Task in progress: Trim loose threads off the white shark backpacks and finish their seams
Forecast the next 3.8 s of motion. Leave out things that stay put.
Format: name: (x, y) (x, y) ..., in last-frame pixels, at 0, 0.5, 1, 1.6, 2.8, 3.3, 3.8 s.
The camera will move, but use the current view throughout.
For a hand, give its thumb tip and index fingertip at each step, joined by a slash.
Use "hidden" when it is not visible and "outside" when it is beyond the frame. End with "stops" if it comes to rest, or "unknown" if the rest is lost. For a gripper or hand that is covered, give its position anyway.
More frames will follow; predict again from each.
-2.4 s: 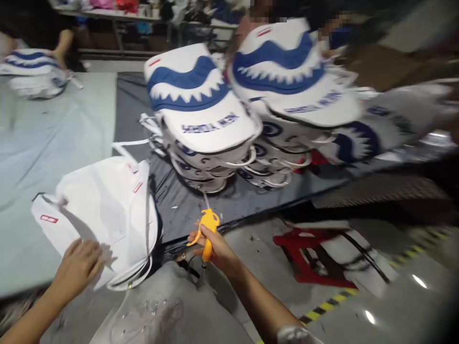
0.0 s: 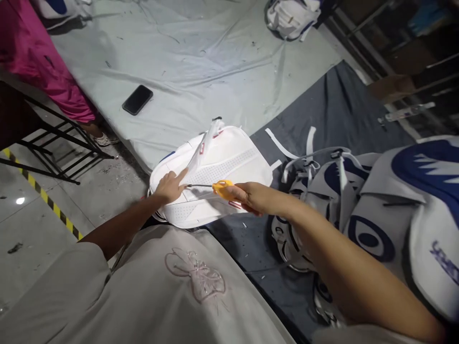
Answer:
white shark backpack: (214, 177) (211, 178) (235, 183) (240, 187) (253, 190) (252, 193) (255, 186)
orange air blow gun: (225, 190) (291, 223) (295, 239) (245, 252) (256, 266) (221, 267) (232, 298)
left hand: (185, 185)/(186, 172) (209, 204)/(208, 201) (251, 229)/(253, 211) (202, 187)/(208, 191) (216, 191)/(225, 194) (223, 225)/(225, 205) (233, 215)/(250, 205)
right hand: (235, 176)/(241, 189) (300, 215)/(298, 232) (306, 240)/(305, 247) (242, 256)/(247, 259) (254, 277)/(250, 276) (220, 272)/(220, 275) (228, 300)/(223, 288)

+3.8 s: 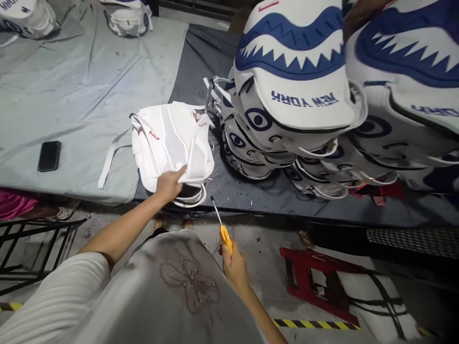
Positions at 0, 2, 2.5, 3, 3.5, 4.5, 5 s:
white shark backpack: (173, 149) (189, 160) (190, 162) (188, 153) (194, 154) (194, 156) (192, 160)
orange air blow gun: (226, 238) (180, 193) (189, 193) (196, 193) (215, 185) (221, 170) (230, 171)
left hand: (178, 180)/(184, 164) (184, 140)/(181, 146) (181, 133)/(173, 147) (189, 135)/(183, 149) (189, 139)/(181, 151) (221, 209)/(220, 207) (210, 210)/(205, 209)
right hand: (221, 241)/(219, 238) (178, 193)/(183, 194) (216, 160)/(221, 164) (197, 199)/(203, 197) (210, 188)/(213, 191) (219, 178)/(229, 175) (228, 178)/(243, 174)

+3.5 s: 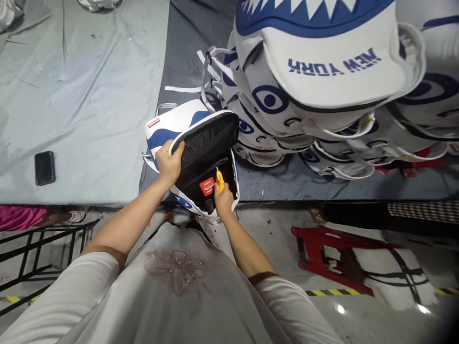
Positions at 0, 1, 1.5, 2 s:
orange air blow gun: (220, 181) (226, 167) (236, 169) (278, 207)
left hand: (184, 140)/(178, 154) (229, 211)/(228, 208) (217, 209)/(212, 208) (218, 195)/(215, 191)
right hand: (215, 185)/(219, 187) (224, 176)/(236, 172) (235, 177)/(252, 171) (272, 213)/(278, 218)

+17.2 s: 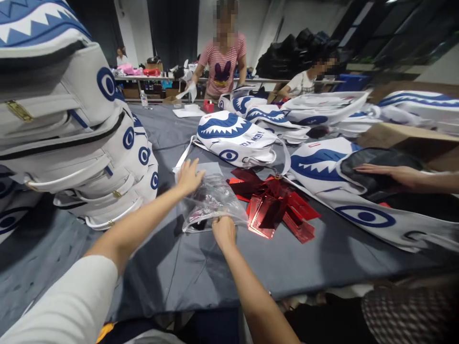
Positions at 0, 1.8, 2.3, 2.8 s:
clear plastic bag: (209, 202) (199, 182) stops
white shark backpack: (50, 72) hidden (121, 313) (140, 338)

